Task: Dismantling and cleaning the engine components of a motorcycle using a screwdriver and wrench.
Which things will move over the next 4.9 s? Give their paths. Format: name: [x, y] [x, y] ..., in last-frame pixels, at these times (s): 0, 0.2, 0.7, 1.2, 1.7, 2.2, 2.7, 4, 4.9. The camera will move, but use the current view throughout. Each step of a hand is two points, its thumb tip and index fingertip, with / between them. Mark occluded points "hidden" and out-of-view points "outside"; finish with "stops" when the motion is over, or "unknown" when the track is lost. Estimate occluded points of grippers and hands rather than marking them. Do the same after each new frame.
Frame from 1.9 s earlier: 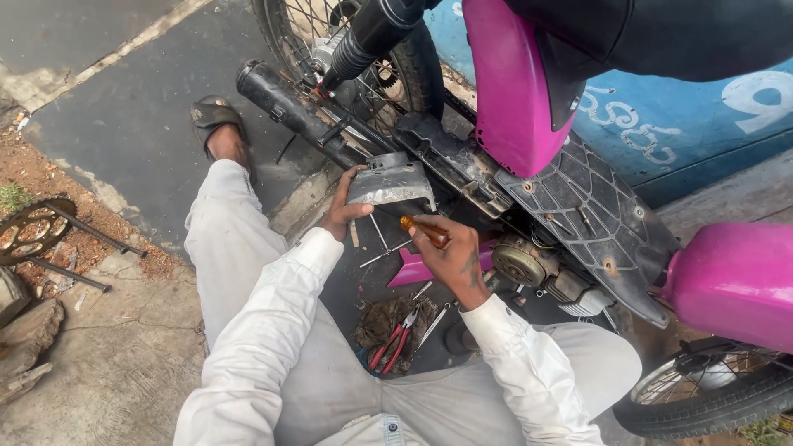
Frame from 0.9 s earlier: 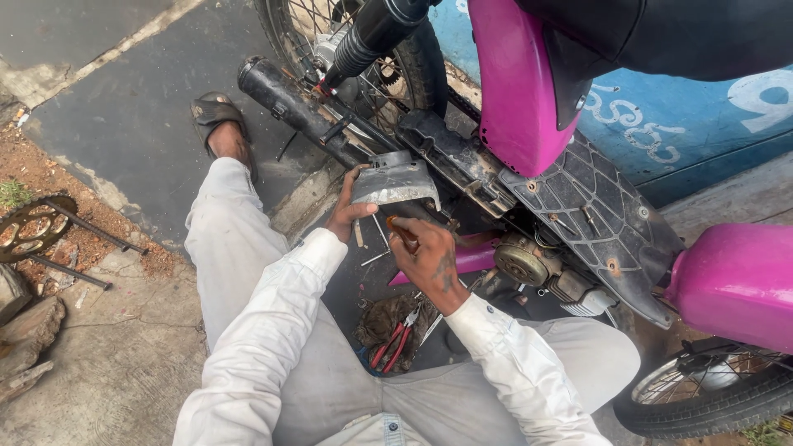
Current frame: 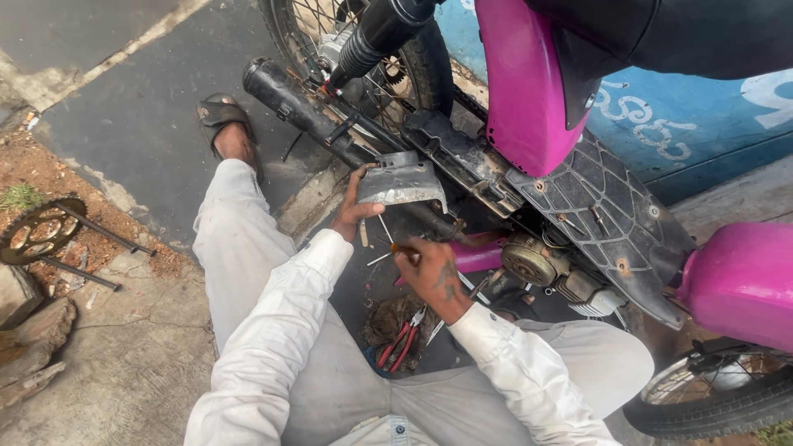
grey metal engine cover: [401, 185] [393, 183] [361, 165] [332, 144] [345, 154] [360, 163] stops
orange-handled screwdriver: [395, 248] [428, 231] [462, 218] [452, 196] [440, 195] [412, 192] [412, 211] [420, 198] [422, 197]
left hand: [375, 210]/[373, 164] [358, 192]/[368, 169] [366, 213]/[322, 152] [335, 180]/[322, 158] [323, 184]/[326, 133] [343, 164]/[344, 150] [358, 187]/[348, 144] [357, 200]/[345, 149] [360, 194]/[348, 148]
right hand: [401, 254]/[398, 245] [439, 240]/[438, 227] [474, 229]/[477, 218] [464, 208]/[470, 192] [452, 212]/[455, 189] [419, 205]/[422, 188] [419, 223]/[423, 206] [425, 207]/[429, 195] [427, 208]/[432, 198]

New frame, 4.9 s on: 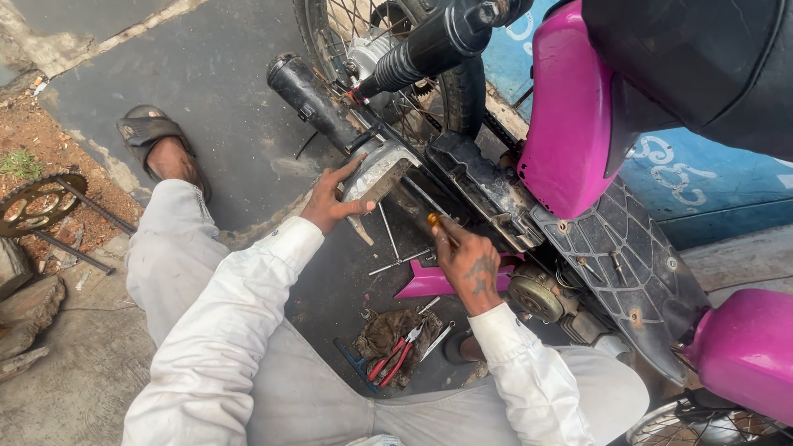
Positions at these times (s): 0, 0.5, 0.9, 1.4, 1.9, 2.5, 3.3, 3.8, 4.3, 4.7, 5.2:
grey metal engine cover: [378, 175] [381, 171] [382, 162] [387, 163] [386, 161] [372, 163] [379, 164] [373, 161] [384, 168] stops
orange-handled screwdriver: [432, 219] [439, 210] [428, 220] [433, 217] [426, 224] [427, 221] [434, 214] [428, 221] [442, 208] [441, 201] [440, 201]
left hand: [371, 211]/[361, 159] [370, 197]/[360, 152] [379, 172]/[359, 156] [391, 170]/[362, 157] [390, 167]/[364, 153] [372, 167]/[352, 150] [360, 187]/[333, 169] [344, 181]/[325, 161] [358, 204]/[340, 146] [359, 193]/[342, 144] [375, 203]/[343, 144]
right hand: [437, 232]/[443, 220] [441, 224]/[448, 208] [430, 236]/[437, 216] [435, 233]/[443, 214] [428, 239]/[434, 221] [432, 233]/[435, 216] [435, 230]/[443, 211] [431, 238]/[437, 219] [445, 217]/[454, 205] [445, 210]/[454, 197] [446, 208]/[452, 198]

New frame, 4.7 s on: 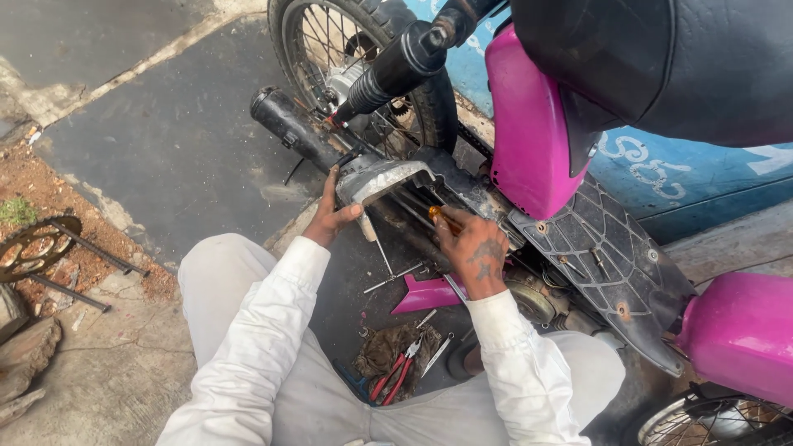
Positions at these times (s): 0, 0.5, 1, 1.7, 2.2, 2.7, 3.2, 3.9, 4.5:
grey metal engine cover: [378, 183] [380, 180] [370, 180] [357, 180] [360, 182] stops
orange-handled screwdriver: [434, 212] [433, 212] [435, 220] [416, 248] [420, 243] [413, 245] [411, 254] stops
left hand: [355, 210]/[338, 166] [372, 219]/[338, 166] [389, 232]/[335, 179] [387, 230]/[324, 196] [390, 234]/[349, 190] [391, 231]/[353, 184] stops
right hand: [438, 220]/[446, 207] [438, 219]/[444, 208] [441, 228]/[448, 219] [419, 264]/[423, 243] [420, 265]/[422, 241] [415, 275]/[415, 246] [411, 292]/[414, 254] [409, 303]/[409, 257] [409, 295]/[408, 256]

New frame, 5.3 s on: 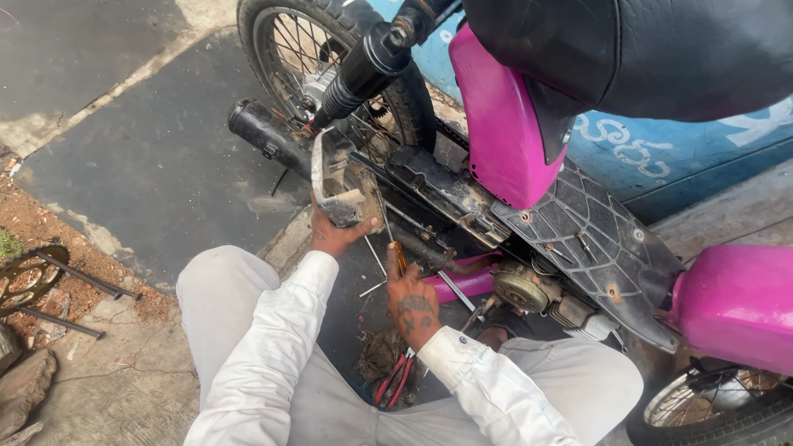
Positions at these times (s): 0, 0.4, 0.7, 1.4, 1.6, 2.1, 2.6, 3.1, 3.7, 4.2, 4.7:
grey metal engine cover: [344, 183] [342, 181] [344, 184] [340, 181] [338, 181] [343, 184] [349, 204] [356, 205] [354, 204] stops
orange-handled screwdriver: [394, 245] [394, 243] [393, 240] [391, 241] [391, 235] [396, 239] [407, 252] [406, 254] [404, 255] [404, 258] [401, 261]
left hand: [375, 222]/[331, 186] [371, 222]/[343, 195] [371, 223]/[347, 198] [368, 223]/[350, 201] [367, 220]/[343, 197] [368, 223]/[341, 197] [359, 217]/[344, 203] [364, 216]/[341, 212] [363, 215]/[356, 207] stops
right hand: [402, 295]/[397, 246] [405, 287]/[395, 242] [406, 286]/[394, 242] [399, 289]/[391, 242] [404, 274]/[392, 235] [404, 276]/[397, 236] [416, 282]/[408, 252] [418, 295]/[408, 254] [414, 297]/[406, 254] [413, 302]/[406, 256] [409, 302]/[403, 258]

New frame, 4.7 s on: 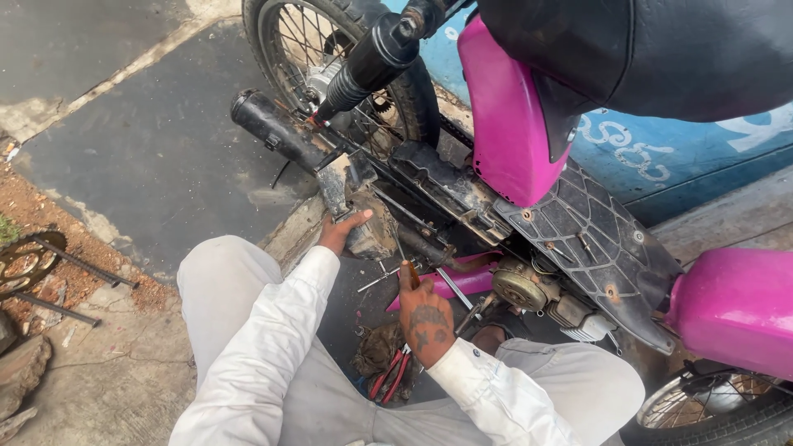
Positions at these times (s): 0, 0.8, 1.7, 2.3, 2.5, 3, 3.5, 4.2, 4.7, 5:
orange-handled screwdriver: [406, 264] [404, 256] [412, 252] [409, 252] [410, 257] [406, 260] [407, 258] [420, 239] [426, 218] [431, 228]
left hand: [364, 214]/[357, 205] [364, 214]/[360, 206] [365, 215]/[350, 206] [367, 215]/[343, 210] [366, 217]/[349, 207] [365, 215]/[347, 207] [366, 217]/[358, 205] [369, 221]/[362, 210] [371, 221]/[362, 210] [375, 228]/[363, 211]
right hand: [413, 305]/[409, 261] [412, 298]/[408, 252] [423, 293]/[413, 251] [423, 293]/[411, 251] [421, 297]/[412, 255] [415, 301]/[407, 256] [415, 296]/[407, 255] [421, 253]/[419, 237] [455, 240]/[426, 217] [440, 241]/[428, 227]

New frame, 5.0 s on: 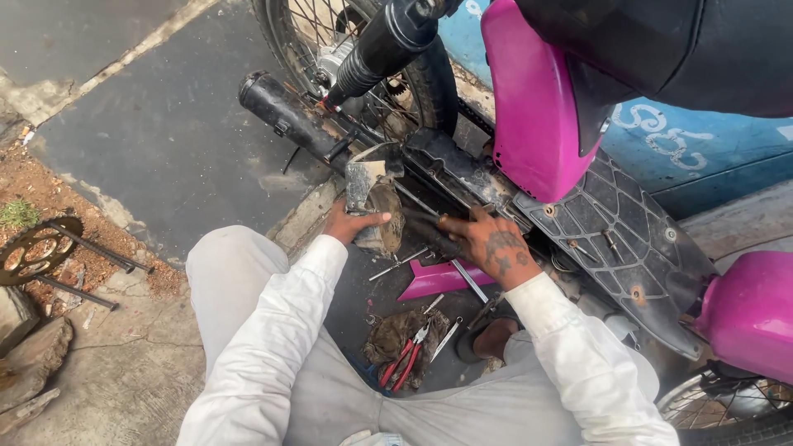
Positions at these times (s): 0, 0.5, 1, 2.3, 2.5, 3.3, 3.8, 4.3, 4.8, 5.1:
grey metal engine cover: [373, 198] [370, 194] [359, 176] [362, 186] [363, 190] [358, 191] [358, 203] [362, 197] stops
orange-handled screwdriver: [442, 222] [445, 222] [445, 223] [427, 239] [418, 238] [418, 245] [421, 229] [422, 222] stops
left hand: [383, 219]/[372, 200] [375, 216]/[349, 186] [383, 222]/[351, 175] [395, 234]/[366, 181] [395, 235]/[375, 191] [367, 213]/[370, 188] [333, 194]/[363, 188] [381, 235]/[365, 191] [328, 185]/[364, 182] [387, 236]/[370, 188]
right hand: [452, 236]/[440, 221] [452, 240]/[450, 219] [451, 238]/[452, 218] [440, 264]/[430, 234] [435, 275]/[424, 237] [431, 275]/[419, 241] [435, 255]/[417, 231] [439, 243]/[420, 220] [433, 235]/[425, 213] [428, 244]/[422, 218]

